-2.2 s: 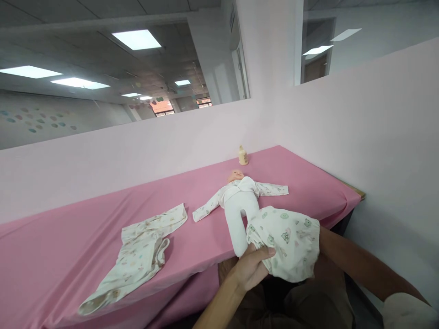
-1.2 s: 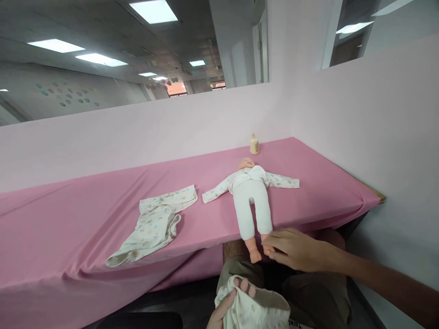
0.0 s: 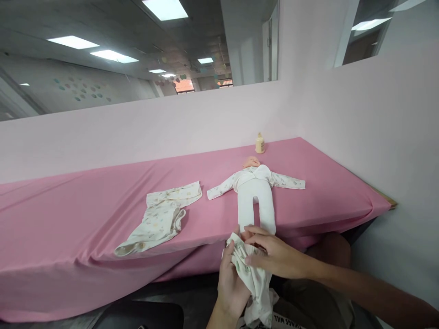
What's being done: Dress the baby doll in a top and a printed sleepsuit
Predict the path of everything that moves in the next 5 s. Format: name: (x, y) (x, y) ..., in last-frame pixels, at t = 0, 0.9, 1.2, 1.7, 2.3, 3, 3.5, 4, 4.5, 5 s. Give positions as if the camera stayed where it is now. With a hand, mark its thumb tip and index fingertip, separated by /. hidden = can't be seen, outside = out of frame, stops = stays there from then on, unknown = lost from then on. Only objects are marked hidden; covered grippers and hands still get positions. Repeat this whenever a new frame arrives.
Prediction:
white printed baby sleepsuit pants: (252, 272) (246, 253) (243, 245) (242, 240) (241, 238) (240, 225) (241, 215) (241, 216) (242, 212) (238, 231)
left hand: (238, 240)/(245, 233) (253, 255)/(252, 235) (244, 266)/(241, 245) (243, 252)/(245, 244) (233, 244)/(239, 249) (249, 242)/(236, 233) (238, 232)/(234, 222) (234, 225)/(234, 225) (228, 218)/(230, 213) (261, 220)/(259, 213)
right hand: (246, 263)/(241, 252) (258, 247)/(254, 241) (252, 237)/(249, 234) (249, 236)/(243, 237) (245, 233)/(242, 238) (253, 218)/(252, 219) (252, 208)/(250, 205) (254, 217)/(251, 213) (255, 214)/(251, 207) (273, 251)/(272, 248)

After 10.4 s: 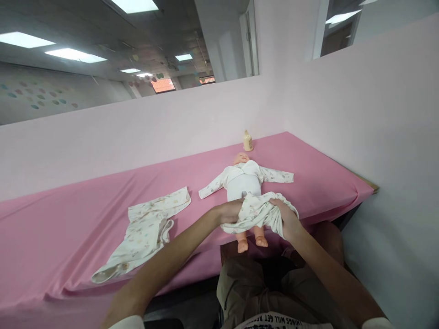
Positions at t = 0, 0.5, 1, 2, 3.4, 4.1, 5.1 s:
white printed baby sleepsuit pants: (261, 213) (259, 231) (264, 227) (262, 228) (260, 243) (270, 239) (276, 224)
left hand: (260, 204)/(262, 209) (258, 210)/(248, 222) (259, 212)/(259, 214) (266, 211)/(261, 217) (266, 200)/(256, 195) (273, 208)/(251, 190) (266, 226)/(270, 219)

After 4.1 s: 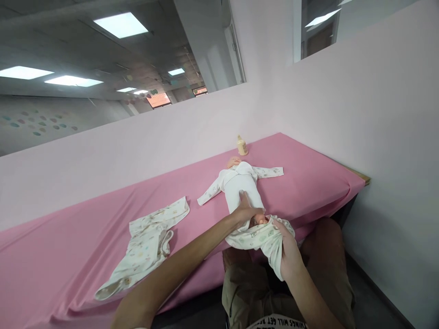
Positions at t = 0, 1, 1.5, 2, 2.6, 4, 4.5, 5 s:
white printed baby sleepsuit pants: (264, 239) (270, 224) (268, 222) (264, 221) (262, 217) (255, 215) (256, 218) (251, 224)
left hand: (267, 209)/(246, 193) (261, 227)/(265, 221) (258, 218)/(263, 223) (257, 219)/(267, 220) (255, 217)/(259, 206) (253, 215)/(256, 204) (256, 226)/(256, 213) (232, 228)/(233, 226)
right hand: (270, 219)/(269, 216) (260, 210)/(258, 210) (260, 212)/(265, 215) (257, 214)/(262, 217) (255, 214)/(264, 217) (266, 216)/(266, 200) (267, 219)/(263, 208) (267, 208)/(264, 209)

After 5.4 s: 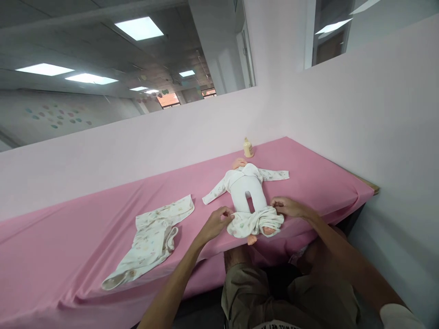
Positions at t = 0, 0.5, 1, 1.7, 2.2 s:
white printed baby sleepsuit pants: (255, 223) (254, 212) (255, 212) (255, 208) (254, 203)
left hand: (234, 214)/(233, 219) (231, 196)/(229, 199) (231, 202)/(232, 200) (230, 196)/(231, 196) (230, 190)/(230, 191)
right hand: (272, 210)/(272, 210) (269, 195)/(271, 197) (265, 193)/(264, 195) (264, 186)/(263, 186) (261, 187)/(259, 186)

